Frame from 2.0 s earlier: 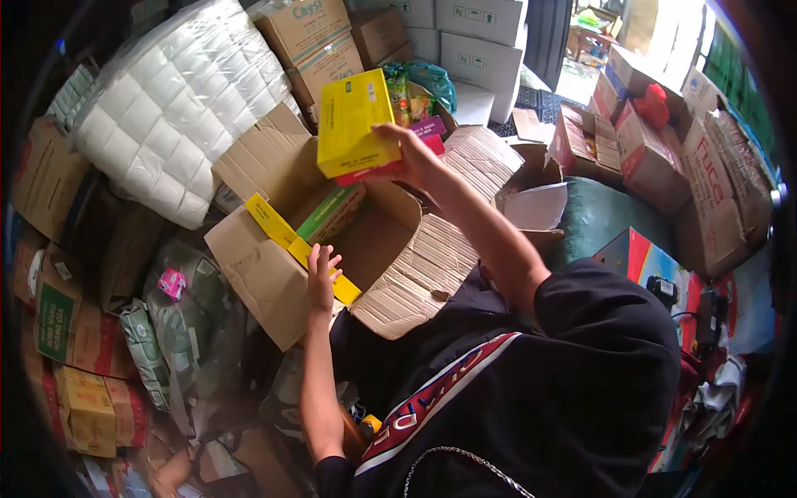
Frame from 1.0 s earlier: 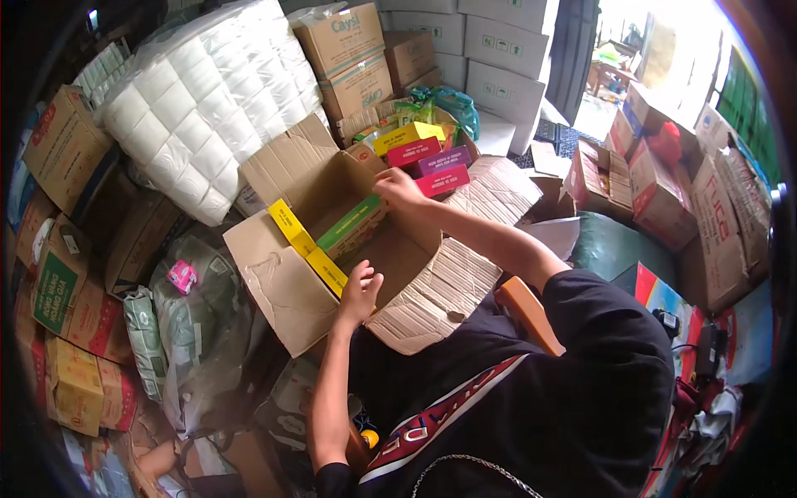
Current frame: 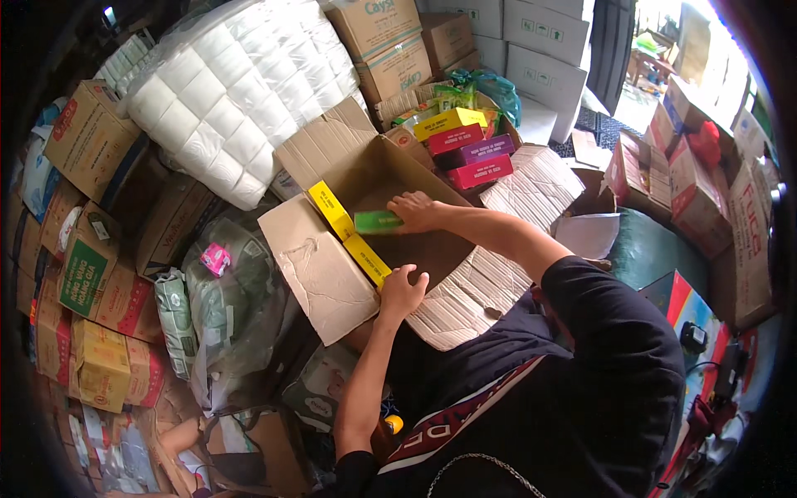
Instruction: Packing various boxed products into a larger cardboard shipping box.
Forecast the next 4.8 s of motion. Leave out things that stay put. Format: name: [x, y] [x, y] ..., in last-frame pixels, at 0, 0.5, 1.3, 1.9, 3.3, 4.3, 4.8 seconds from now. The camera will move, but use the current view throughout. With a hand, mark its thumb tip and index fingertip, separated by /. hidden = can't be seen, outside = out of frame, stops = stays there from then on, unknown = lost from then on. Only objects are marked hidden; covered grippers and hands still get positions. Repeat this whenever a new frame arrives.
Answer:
green product box: [380, 222] [387, 245] [423, 169] [439, 125] [417, 119] stops
long yellow product box: [367, 259] [370, 259] [395, 202] [410, 113] [400, 112] stops
yellow product box: [330, 209] [330, 209] [330, 209] [330, 209] [344, 206] [389, 78] [413, 94]
left hand: [425, 275]/[413, 268] [426, 275]/[419, 280] [433, 266]/[430, 265] [442, 271]/[439, 251] [449, 271]/[443, 259] [443, 272]/[440, 259] [440, 273]/[437, 261]
right hand: [395, 233]/[392, 210] [365, 263]/[382, 234] [402, 197]/[417, 147] [429, 84]/[441, 88] [340, 229]/[337, 199] [413, 79]/[391, 57] [439, 99]/[416, 83]

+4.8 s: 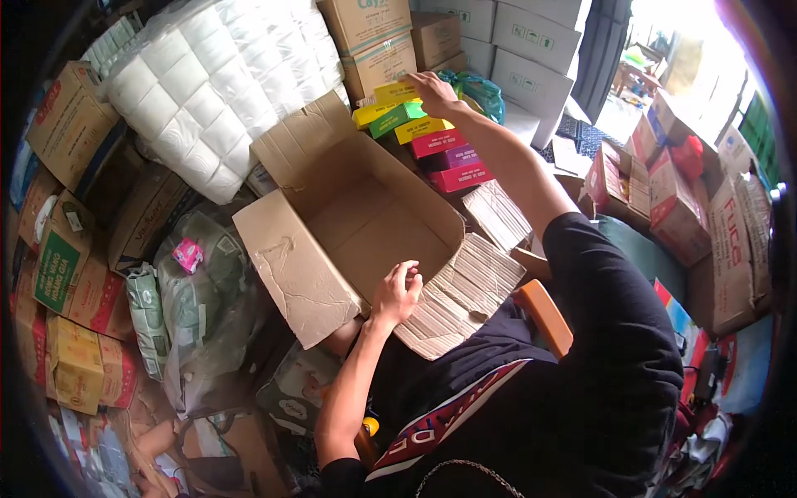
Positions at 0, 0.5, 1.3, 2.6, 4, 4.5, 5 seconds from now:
yellow product box: [398, 92] [424, 93] [468, 120] [490, 132] stops
pink-red product box: [461, 177] [461, 177] [461, 177] [491, 177] [419, 259] [428, 259] [426, 261]
purple product box: [456, 157] [456, 157] [456, 157] [456, 157] [456, 157] [456, 157] [475, 173]
left hand: [419, 275]/[416, 263] [420, 276]/[416, 265] [420, 277]/[416, 268] [419, 272]/[410, 247] [409, 275]/[405, 249] [409, 272]/[405, 263] [410, 272]/[406, 264]
right hand: [424, 99]/[402, 81] [454, 103]/[436, 83] [478, 138]/[488, 132] [474, 189]/[522, 137] [430, 256]/[427, 229] [457, 203]/[462, 180] [445, 185]/[479, 155]

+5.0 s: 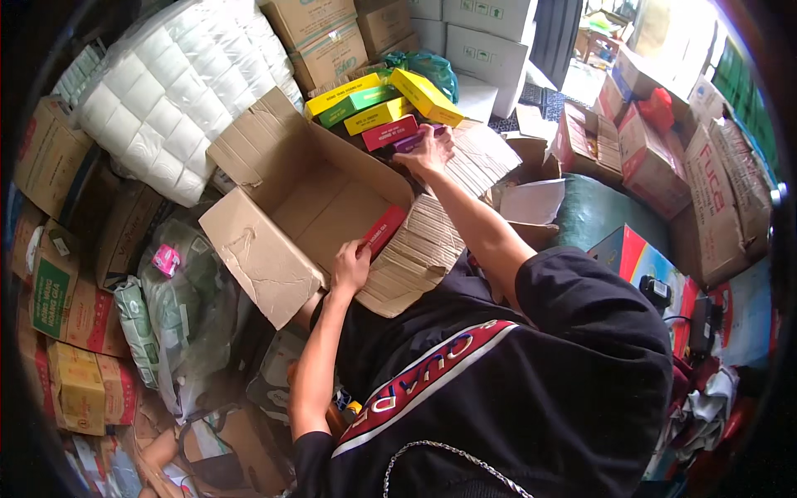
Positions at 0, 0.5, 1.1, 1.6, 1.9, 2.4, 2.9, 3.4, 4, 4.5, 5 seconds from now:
pink-red product box: [381, 232] [380, 230] [373, 242] [351, 254] [390, 239] stops
purple product box: [417, 139] [424, 147] [390, 176] [360, 205] [369, 204] [373, 226] [362, 230] stops
left hand: [368, 245]/[365, 238] [368, 242]/[367, 229] [382, 245]/[339, 218] [367, 243]/[339, 222] [363, 240]/[343, 213] [366, 244]/[355, 215] [362, 250]/[340, 224] [360, 249]/[342, 232] stops
right hand: [397, 158]/[428, 125] [418, 170]/[444, 135] [383, 208]/[377, 143] [363, 249]/[334, 191] [357, 243]/[342, 200] [378, 224]/[368, 203] [365, 215]/[365, 205] [353, 219]/[369, 210] [358, 213]/[378, 195] [361, 212]/[382, 200] [361, 211]/[380, 207]

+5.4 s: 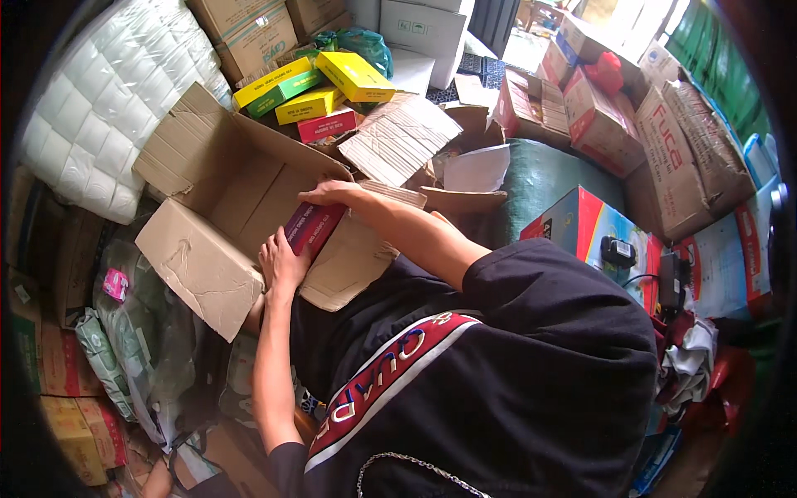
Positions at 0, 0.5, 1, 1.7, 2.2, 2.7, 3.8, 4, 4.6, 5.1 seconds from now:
yellow product box: [355, 76] [355, 76] [355, 76] [355, 76] [355, 76] [355, 76] [336, 78] [333, 86] [284, 121] [251, 211]
purple product box: [303, 222] [296, 227] [295, 229] [295, 228] [293, 230] [293, 223] [294, 221] [289, 225] [280, 230] [280, 230]
left hand: [302, 250]/[275, 231] [300, 250]/[275, 231] [300, 251]/[274, 233] [299, 250]/[273, 234] [299, 252]/[273, 235] [299, 249]/[274, 233] [302, 249]/[275, 233] [302, 250]/[274, 233] [291, 235]/[249, 219] [268, 239]/[253, 213]
right hand: [291, 204]/[308, 199] [291, 204]/[313, 195] [289, 209]/[313, 185] [289, 209]/[313, 183] [291, 209]/[303, 192] [301, 133]/[318, 107] [347, 81]/[352, 96] [351, 85]/[352, 100] [356, 105]/[335, 123] [281, 163]/[283, 191]

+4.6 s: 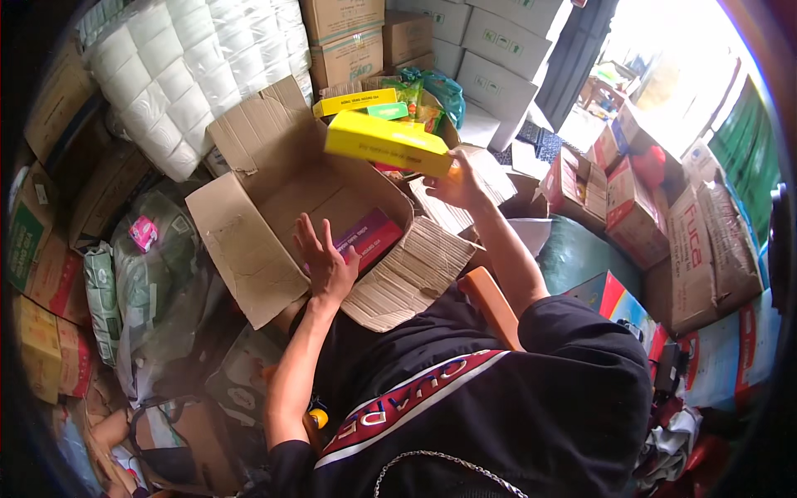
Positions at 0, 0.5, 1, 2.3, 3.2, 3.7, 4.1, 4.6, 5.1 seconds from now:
yellow product box: [389, 143] [337, 213] [329, 235] [326, 236] [334, 229] stops
left hand: [351, 248]/[323, 219] [329, 243]/[325, 214] [326, 251]/[327, 219] [332, 263]/[326, 238] [338, 258]/[327, 240] [346, 260]/[327, 238] stops
right hand: [448, 152]/[424, 161] [364, 178]/[353, 204] [342, 211]/[347, 194] [335, 218]/[349, 200] [341, 211]/[358, 195] stops

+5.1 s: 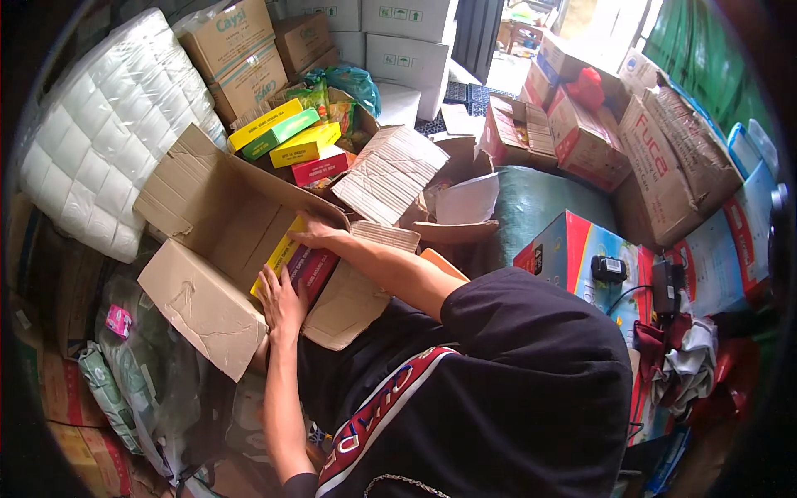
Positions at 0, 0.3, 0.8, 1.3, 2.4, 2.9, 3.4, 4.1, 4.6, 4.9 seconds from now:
right hand: [287, 237]/[298, 214] [286, 238]/[297, 215] [287, 237]/[298, 212] [290, 235]/[301, 211] [288, 235]/[298, 210] [289, 235]/[299, 210] [289, 237]/[298, 212] [288, 238]/[296, 214] [287, 177]/[294, 153] [291, 170]/[332, 128]

